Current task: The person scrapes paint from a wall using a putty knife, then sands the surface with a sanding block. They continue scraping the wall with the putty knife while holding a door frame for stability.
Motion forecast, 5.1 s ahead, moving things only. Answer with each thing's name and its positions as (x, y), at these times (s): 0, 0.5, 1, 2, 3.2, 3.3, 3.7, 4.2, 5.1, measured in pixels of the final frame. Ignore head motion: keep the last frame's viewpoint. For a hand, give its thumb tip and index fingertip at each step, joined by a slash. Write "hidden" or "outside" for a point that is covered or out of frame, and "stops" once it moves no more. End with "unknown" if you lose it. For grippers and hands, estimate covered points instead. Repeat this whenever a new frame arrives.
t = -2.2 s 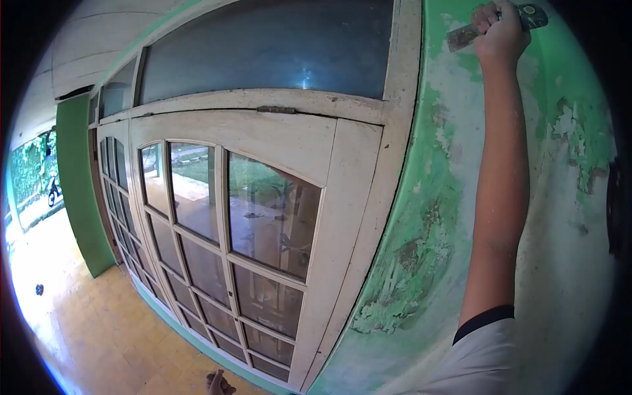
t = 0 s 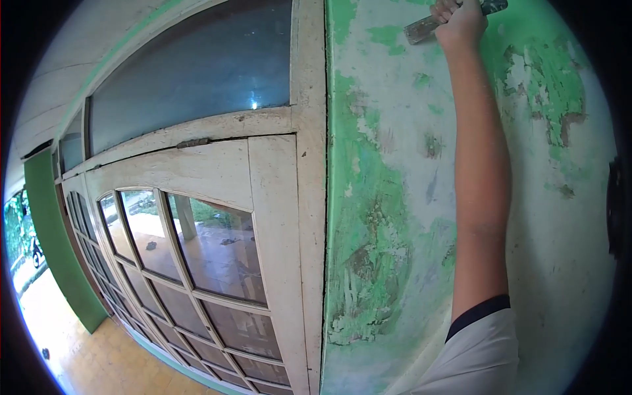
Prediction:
putty knife with dark green handle: hidden (467, 5) (445, 6) outside (364, 112) (355, 127) outside outside (381, 367)
gray rolled sandpaper tube: hidden hidden hidden hidden hidden outside outside (289, 350) (292, 319)

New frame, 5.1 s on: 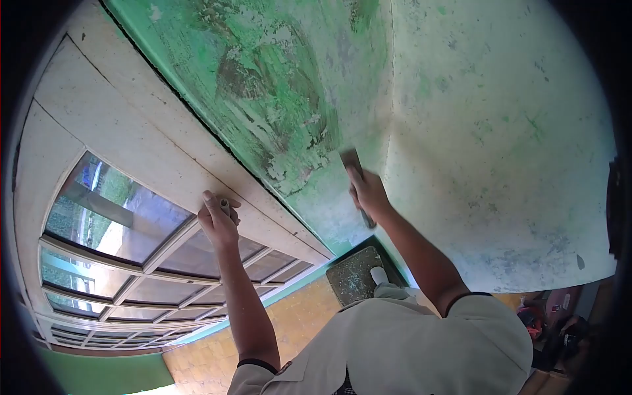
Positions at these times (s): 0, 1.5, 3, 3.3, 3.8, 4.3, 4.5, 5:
putty knife with dark green handle: (359, 190) (368, 252) hidden hidden hidden hidden hidden hidden
gray rolled sandpaper tube: (225, 208) hidden (251, 211) stops
left hand: (202, 192)/(234, 208) (375, 271)/(376, 276) (233, 189)/(252, 202) stops
right hand: (349, 167)/(352, 184) (364, 238)/(360, 239) unknown

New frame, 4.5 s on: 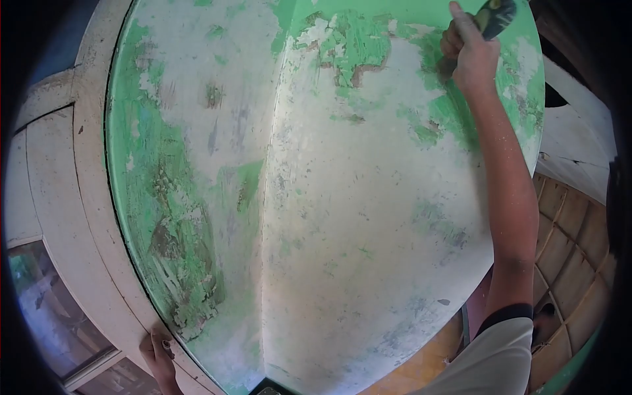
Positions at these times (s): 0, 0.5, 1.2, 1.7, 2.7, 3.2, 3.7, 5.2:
putty knife with dark green handle: (476, 35) (479, 36) (482, 45) (479, 47) (426, 19) (333, 53) outside (229, 390)
gray rolled sandpaper tube: (167, 348) (168, 348) (168, 348) (169, 348) (168, 347) hidden hidden (275, 394)
left hand: (150, 329)/(168, 343) (150, 330)/(168, 344) (152, 329)/(169, 344) (151, 330)/(169, 344) (154, 329)/(170, 345) (155, 329)/(169, 344) outside (240, 391)/(240, 390)
right hand: (469, 4)/(478, 28) (469, 6)/(479, 39) (468, 12)/(477, 36) (461, 22)/(469, 45) outside/(413, 18) (302, 53)/(321, 68) outside (278, 390)/(278, 385)

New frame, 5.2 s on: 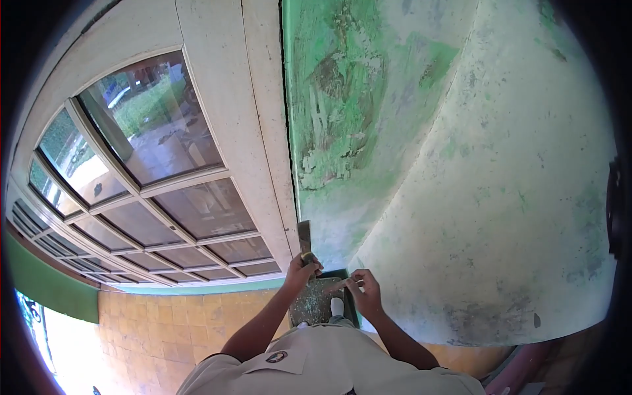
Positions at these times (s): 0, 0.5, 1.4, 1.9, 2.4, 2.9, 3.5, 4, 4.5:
putty knife with dark green handle: (307, 255) (313, 224) (329, 221) (348, 284) (314, 279) (327, 271) (392, 226) (363, 242) (352, 224)
gray rolled sandpaper tube: (342, 284) (367, 286) (374, 280) (370, 270) (303, 255) (275, 237) (249, 164) (248, 161) (243, 164)
left hand: (316, 262)/(317, 260) (317, 217)/(323, 229) (331, 207)/(335, 227) (356, 269)/(358, 270) (313, 258)/(317, 271) (284, 239)/(288, 253) (262, 169)/(257, 182) (262, 164)/(263, 177) (257, 164)/(260, 176)
right hand: (348, 282)/(352, 278) (375, 283)/(379, 279) (381, 275)/(385, 272) (371, 270)/(374, 266) (327, 282)/(328, 277) (332, 265)/(328, 269) (389, 222)/(389, 226) (362, 231)/(358, 236) (348, 212)/(347, 221)

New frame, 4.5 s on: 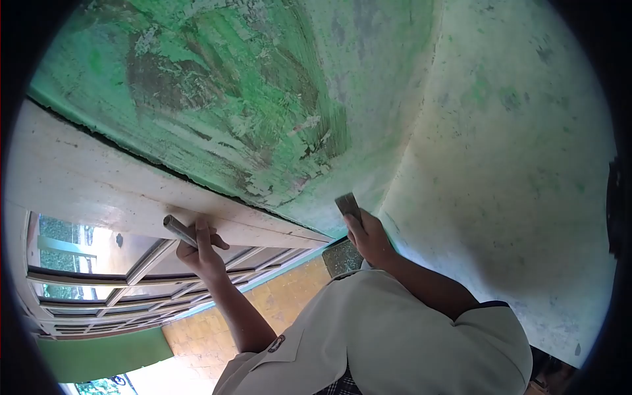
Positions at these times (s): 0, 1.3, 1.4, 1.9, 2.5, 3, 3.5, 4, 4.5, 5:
putty knife with dark green handle: (355, 225) (352, 200) (357, 211) (357, 226) (331, 188) (345, 209) (341, 218) (350, 228) (350, 233) (351, 219)
gray rolled sandpaper tube: (183, 232) (178, 234) (177, 234) (177, 233) (177, 234) (177, 235) (182, 237) (187, 235) (191, 236) (196, 233)
right hand: (346, 211)/(349, 222) (344, 196)/(347, 207) (349, 206)/(352, 217) (348, 212)/(351, 222) (319, 187)/(320, 198) (335, 202)/(337, 214) (333, 207)/(334, 220) (340, 210)/(344, 226) (340, 206)/(343, 222) (345, 201)/(349, 220)

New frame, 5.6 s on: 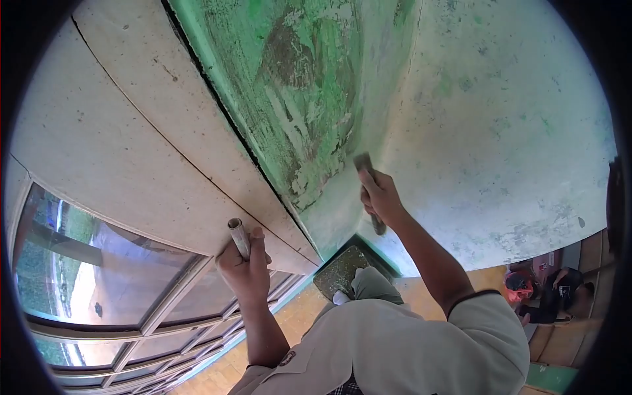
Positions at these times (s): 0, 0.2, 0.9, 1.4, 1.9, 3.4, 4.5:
putty knife with dark green handle: (370, 193) (373, 221) (367, 183) (377, 214) (369, 207) (373, 213) (379, 141)
right hand: (363, 173)/(366, 192) (360, 196)/(364, 213) (359, 167)/(365, 189) (364, 201)/(368, 215) (356, 196)/(362, 210) (356, 193)/(363, 209) (368, 127)/(375, 151)

